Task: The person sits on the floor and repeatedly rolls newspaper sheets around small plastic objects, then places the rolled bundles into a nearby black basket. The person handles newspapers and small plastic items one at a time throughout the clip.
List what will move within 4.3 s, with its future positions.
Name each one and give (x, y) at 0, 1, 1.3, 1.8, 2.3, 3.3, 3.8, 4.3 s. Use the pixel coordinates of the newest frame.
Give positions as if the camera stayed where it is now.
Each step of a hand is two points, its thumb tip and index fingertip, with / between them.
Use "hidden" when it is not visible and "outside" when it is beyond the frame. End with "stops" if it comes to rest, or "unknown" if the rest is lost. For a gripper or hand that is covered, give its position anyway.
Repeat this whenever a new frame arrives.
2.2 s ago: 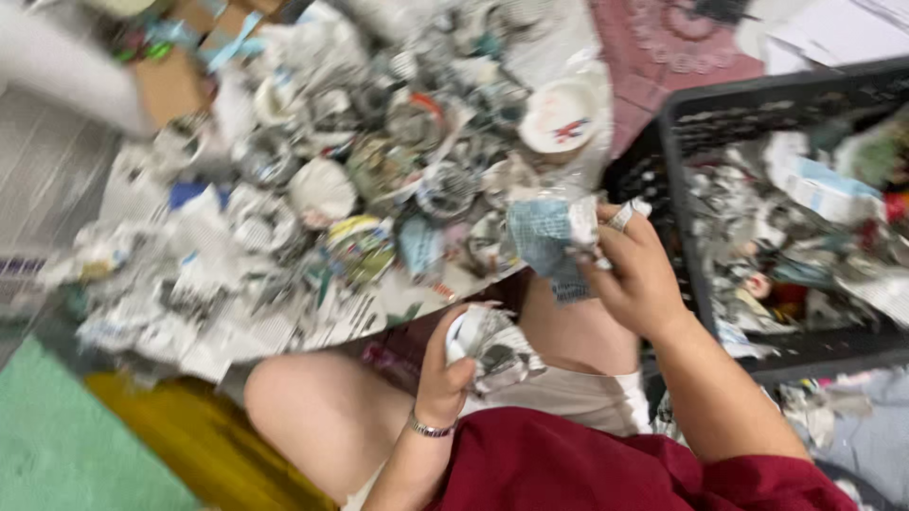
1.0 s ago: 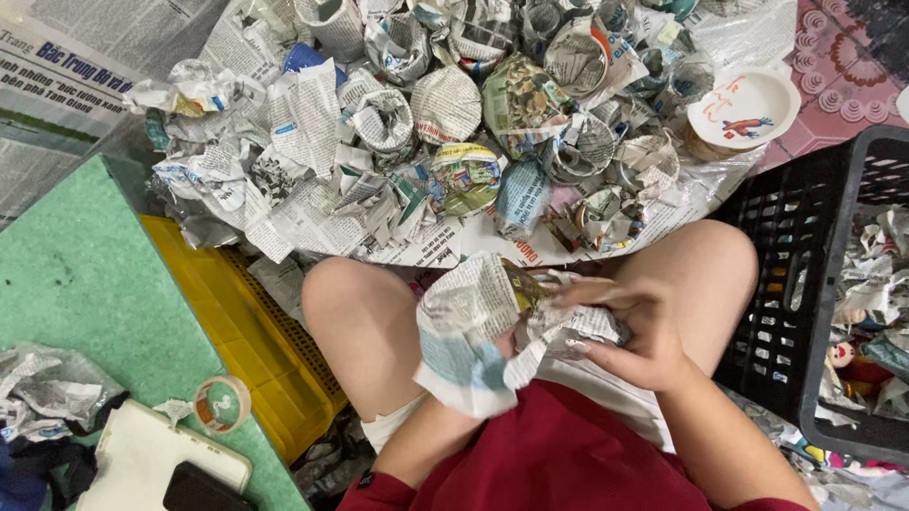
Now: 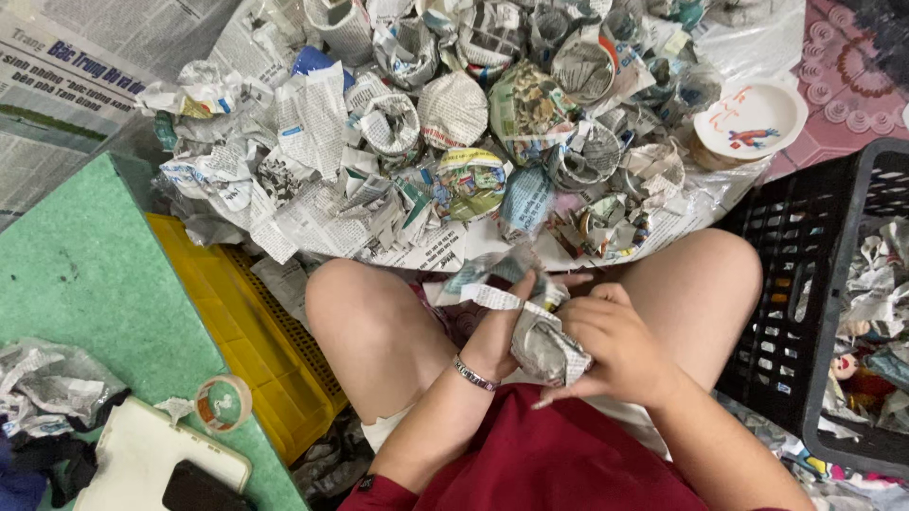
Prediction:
small cup covered in newspaper: (548, 345) (586, 346) (568, 345) (580, 355) (603, 338) (557, 318) (568, 314) (577, 318)
newspaper piece with pale blue panel: (504, 288) (570, 272) (550, 298) (574, 331) (603, 335) (558, 315) (568, 314) (580, 321)
left hand: (529, 272)/(583, 285) (458, 304)/(460, 226) (527, 283)/(523, 228) (565, 330)/(566, 278) (584, 394)/(574, 289) (551, 308)/(568, 286) (592, 356)/(551, 270) (585, 365)/(585, 304)
right hand: (549, 406)/(563, 334) (588, 388)/(601, 366) (592, 389)/(586, 377) (596, 390)/(605, 379) (611, 390)/(612, 348) (549, 366)/(543, 301) (581, 314)/(569, 272) (596, 285)/(574, 283)

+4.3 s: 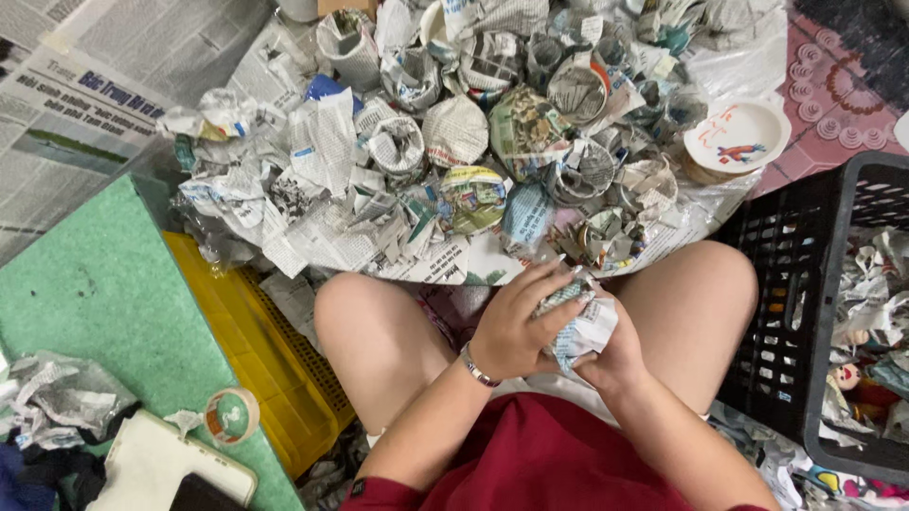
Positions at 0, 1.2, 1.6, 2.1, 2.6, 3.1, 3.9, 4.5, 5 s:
small cup covered in newspaper: (575, 321) (545, 329) (548, 321) (553, 308) (550, 307) (553, 300) (585, 289) (565, 305) (565, 312)
newspaper piece with pale blue panel: (578, 324) (545, 329) (548, 321) (553, 308) (550, 307) (553, 300) (571, 289) (559, 305) (565, 309)
left hand: (583, 366)/(581, 305) (530, 311)/(552, 289) (539, 302)/(553, 292) (545, 313)/(536, 255) (560, 316)/(541, 290) (564, 312)/(532, 267) (559, 344)/(549, 270) (555, 334)/(544, 282) (520, 321)/(548, 272)
right hand: (594, 289)/(572, 288) (530, 361)/(540, 309) (533, 357)/(546, 329) (553, 330)/(574, 324) (592, 310)/(580, 254) (578, 291)/(574, 288) (627, 270)/(583, 252) (571, 318)/(573, 261) (552, 351)/(581, 325)

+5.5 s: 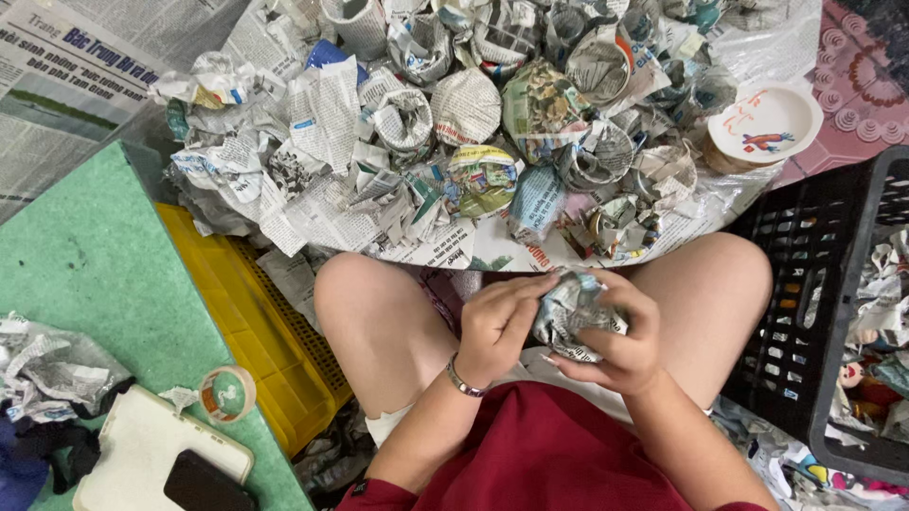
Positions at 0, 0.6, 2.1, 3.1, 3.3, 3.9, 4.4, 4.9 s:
small cup covered in newspaper: (577, 315) (566, 318) (494, 282) (454, 225) (444, 176) (421, 45) (428, 25) (428, 25)
newspaper piece with pale blue panel: (577, 312) (566, 315) (494, 282) (454, 225) (444, 176) (421, 45) (428, 25) (428, 25)
left hand: (534, 297)/(550, 279) (529, 289)/(555, 280) (469, 252)/(479, 255) (373, 183)/(430, 161) (353, 180)/(405, 163) (343, 173)/(372, 161) (361, 171)/(391, 163) (417, 207)/(432, 194)
right hand: (550, 360)/(582, 337) (543, 356)/(571, 322) (496, 317)/(502, 297) (446, 259)/(419, 203) (431, 199)/(418, 148) (397, 68)/(402, 20) (420, 81)/(430, 3) outside

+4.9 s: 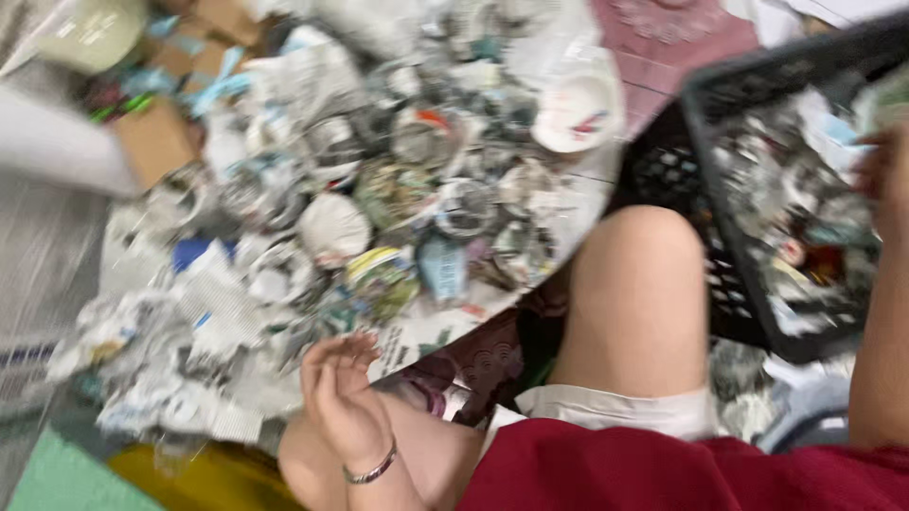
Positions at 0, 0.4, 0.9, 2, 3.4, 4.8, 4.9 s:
newspaper scrap with blue stripe: (831, 135) (831, 135) (831, 135) (831, 135) (863, 57) (888, 83) (888, 83)
newspaper scrap with green picture: hidden (880, 101) (880, 101) (880, 101) hidden (810, 126) (824, 117)
left hand: (328, 363)/(335, 341) (430, 352)/(441, 338) (637, 354)/(648, 344) (629, 337)/(639, 331) (614, 345)/(629, 342) (621, 335)/(638, 334) (621, 334)/(638, 334)
right hand: (837, 176)/(833, 152) (702, 273)/(722, 233) (665, 260)/(660, 245) (790, 176)/(785, 160) (866, 85)/(845, 95) (829, 129)/(819, 131) (839, 121)/(830, 113)

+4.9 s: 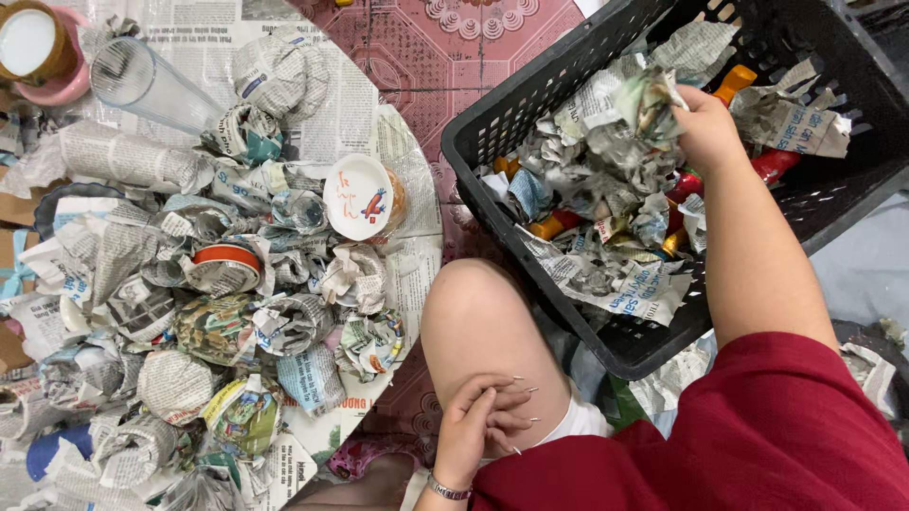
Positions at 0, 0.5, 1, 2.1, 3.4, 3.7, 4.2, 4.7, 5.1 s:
newspaper sheet with blue headline: hidden hidden hidden hidden (633, 132) (635, 149) (521, 243) (309, 454) (316, 429)
newspaper scrap with green picture: (646, 102) (710, 55) (690, 62) hidden hidden hidden hidden hidden hidden
left hand: (488, 391)/(508, 383) (488, 393)/(509, 384) (487, 392)/(508, 384) (493, 386)/(514, 381) (501, 391)/(522, 385) (504, 393)/(522, 382) (424, 443)/(428, 416) (311, 508)/(296, 479) (302, 480)/(307, 461)
right hand: (660, 104)/(655, 94) (707, 62)/(722, 62) (541, 256)/(516, 184) (667, 114)/(651, 75) (625, 145)/(624, 130) (633, 147)/(648, 136) (541, 244)/(559, 242) (343, 449)/(362, 451) (363, 415)/(374, 419)

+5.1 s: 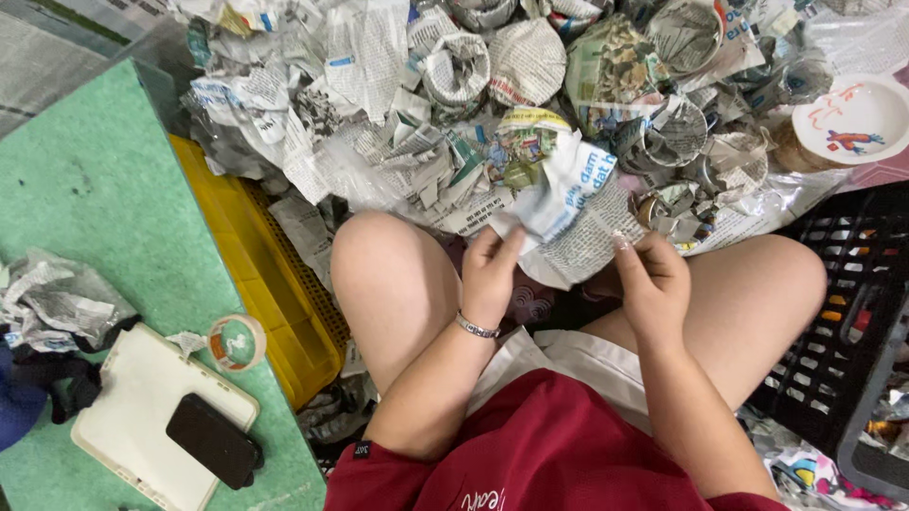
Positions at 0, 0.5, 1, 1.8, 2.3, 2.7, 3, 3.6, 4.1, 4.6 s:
newspaper sheet with blue headline: (571, 213) (582, 220) (605, 208) (608, 252) (503, 266) (415, 264) (396, 252) stops
left hand: (518, 231)/(524, 223) (493, 215)/(498, 219) (482, 210)/(493, 213) (422, 225)/(453, 198) (355, 261)/(351, 231) (353, 278)/(328, 243) (326, 250)/(277, 220) (424, 253)/(378, 211) (414, 248)/(377, 208) (411, 250)/(372, 209)
right hand: (620, 247)/(622, 259) (644, 257)/(646, 270) (709, 255)/(701, 248) (713, 249)/(703, 240) (581, 242)/(584, 251) (507, 238)/(520, 251) (493, 281)/(496, 291) (378, 3)/outside outside outside

